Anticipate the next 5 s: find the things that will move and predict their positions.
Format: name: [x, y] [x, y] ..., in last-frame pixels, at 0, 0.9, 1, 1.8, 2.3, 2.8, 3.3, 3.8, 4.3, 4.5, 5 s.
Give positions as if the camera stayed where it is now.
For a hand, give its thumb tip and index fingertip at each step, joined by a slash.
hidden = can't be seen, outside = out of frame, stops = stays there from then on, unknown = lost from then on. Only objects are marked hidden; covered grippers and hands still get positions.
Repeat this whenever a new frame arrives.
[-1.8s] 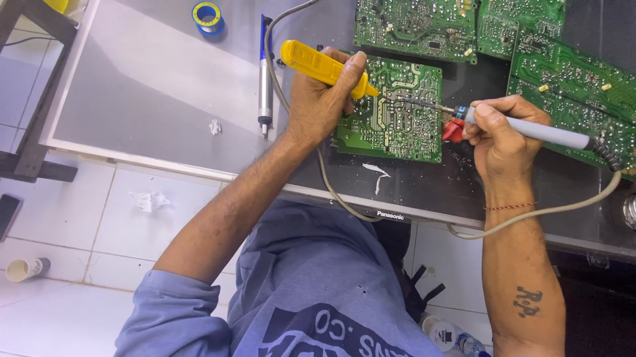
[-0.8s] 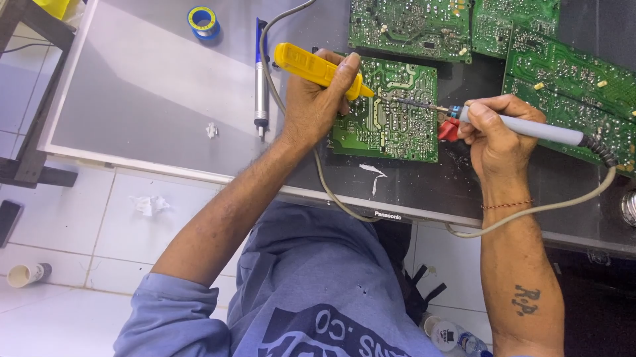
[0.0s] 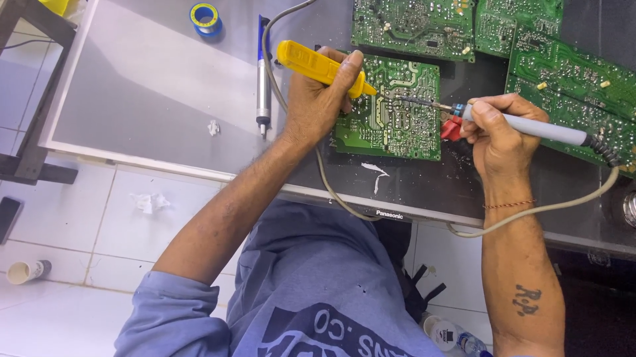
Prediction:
yellow hand tool with thin metal tip: [325, 68] [333, 49] [334, 52] stops
left hand: [356, 63]/[354, 75] [364, 46]/[363, 60] stops

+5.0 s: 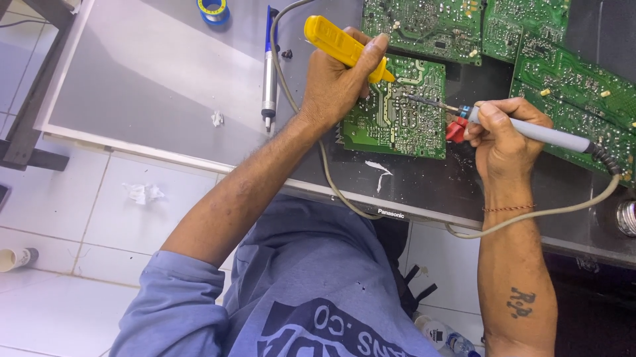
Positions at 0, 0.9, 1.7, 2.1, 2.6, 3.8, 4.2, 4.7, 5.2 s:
yellow hand tool with thin metal tip: [349, 50] [348, 49] [335, 40] stops
left hand: [381, 45]/[376, 60] [380, 46]/[377, 59] [364, 35]/[361, 49] stops
right hand: [484, 105]/[481, 112] [483, 105]/[481, 111] [470, 106]/[466, 104] [471, 105]/[468, 104] [473, 105]/[468, 104] [470, 106]/[467, 103] [472, 106]/[468, 104] [472, 105]/[467, 102] [484, 105]/[477, 105]

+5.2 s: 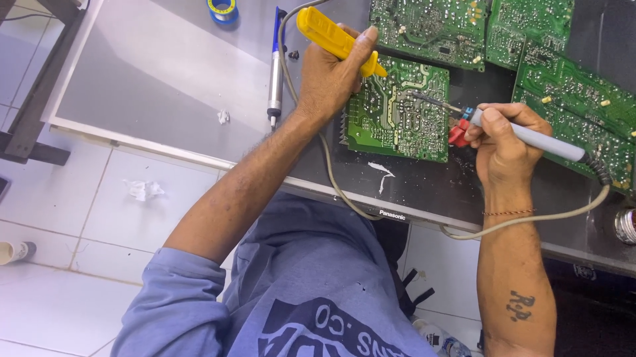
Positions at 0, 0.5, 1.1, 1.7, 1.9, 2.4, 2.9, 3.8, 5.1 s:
yellow hand tool with thin metal tip: [341, 43] [338, 40] [344, 88] [339, 87] stops
grey corded soldering iron: [510, 129] [523, 144] [511, 165] [505, 167] stops
left hand: [372, 37]/[367, 55] [369, 36]/[366, 48] [378, 83]/[373, 92] stops
right hand: [487, 109]/[480, 110] [498, 126]/[492, 124] [489, 146]/[483, 143] [482, 148]/[476, 146] stops

